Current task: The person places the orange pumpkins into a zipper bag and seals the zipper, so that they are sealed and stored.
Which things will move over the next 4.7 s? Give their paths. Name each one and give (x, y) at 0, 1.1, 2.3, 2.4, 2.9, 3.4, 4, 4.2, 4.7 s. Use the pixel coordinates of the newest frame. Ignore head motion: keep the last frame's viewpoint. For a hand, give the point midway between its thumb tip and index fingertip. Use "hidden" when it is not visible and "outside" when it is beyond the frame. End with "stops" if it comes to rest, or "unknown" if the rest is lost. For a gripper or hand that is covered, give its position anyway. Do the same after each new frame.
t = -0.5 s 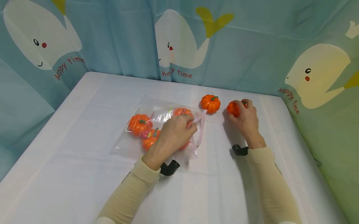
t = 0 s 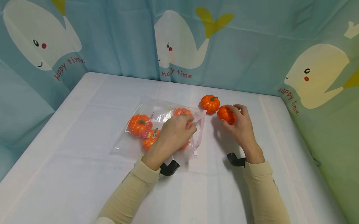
small orange pumpkin: (227, 115) (207, 128) (191, 116) (184, 114) stops
left hand: (191, 127) (193, 126) (197, 122) (196, 124) (198, 124) (197, 121) stops
right hand: (226, 114) (205, 128) (199, 129) (198, 130) (198, 134) (199, 130) (216, 116) (219, 110) (217, 103)

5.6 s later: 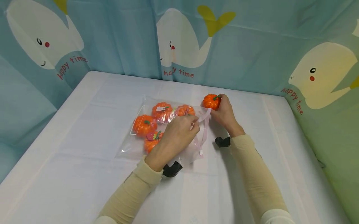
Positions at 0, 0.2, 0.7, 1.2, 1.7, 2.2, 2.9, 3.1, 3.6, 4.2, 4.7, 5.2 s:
small orange pumpkin: (185, 113) (185, 113) (185, 113) (185, 113) (185, 113) (185, 113) (185, 113) (185, 113) (185, 113) (185, 113) (179, 111) (174, 113)
small orange pumpkin: (212, 103) (211, 102) (213, 103) (213, 105) (217, 107) (222, 113) (217, 123) (214, 125) (209, 127) (203, 129) (199, 124) (196, 122)
right hand: (214, 102) (211, 99) (212, 104) (211, 105) (216, 107) (221, 113) (216, 122) (213, 126) (209, 126) (209, 130) (205, 131) (204, 130)

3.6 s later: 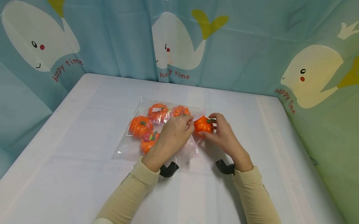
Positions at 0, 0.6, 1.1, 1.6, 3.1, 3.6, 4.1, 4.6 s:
clear zipper bag: (159, 130) (159, 130) (158, 131) (159, 134) (166, 137) (169, 138) (186, 121) (209, 93)
small orange pumpkin: (181, 114) (181, 114) (174, 111) (169, 113) (170, 117) (173, 116) (183, 100) (192, 88)
small orange pumpkin: (204, 126) (198, 128) (194, 124) (191, 122) (190, 123) (194, 121) (209, 92) (211, 68)
left hand: (193, 121) (193, 120) (194, 124) (195, 125) (176, 106) (174, 103) (174, 83) (172, 75)
right hand: (205, 126) (205, 130) (201, 131) (200, 130) (203, 162) (211, 151) (234, 122) (264, 79)

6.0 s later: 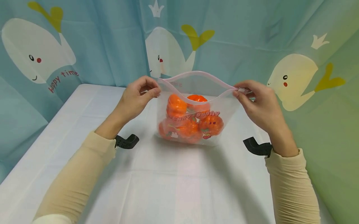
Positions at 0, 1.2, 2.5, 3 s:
clear zipper bag: (194, 111) (197, 118) stops
left hand: (159, 90) (234, 90) (237, 91) (228, 95)
right hand: (234, 91) (240, 97) (244, 102) (246, 105)

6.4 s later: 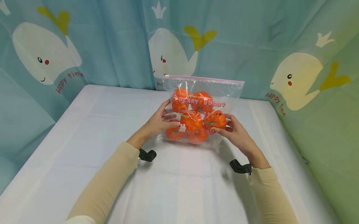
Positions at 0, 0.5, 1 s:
clear zipper bag: (199, 111) (195, 113) (190, 127)
small orange pumpkin: (181, 101) (179, 100) (178, 111)
left hand: (176, 109) (173, 107) (171, 116)

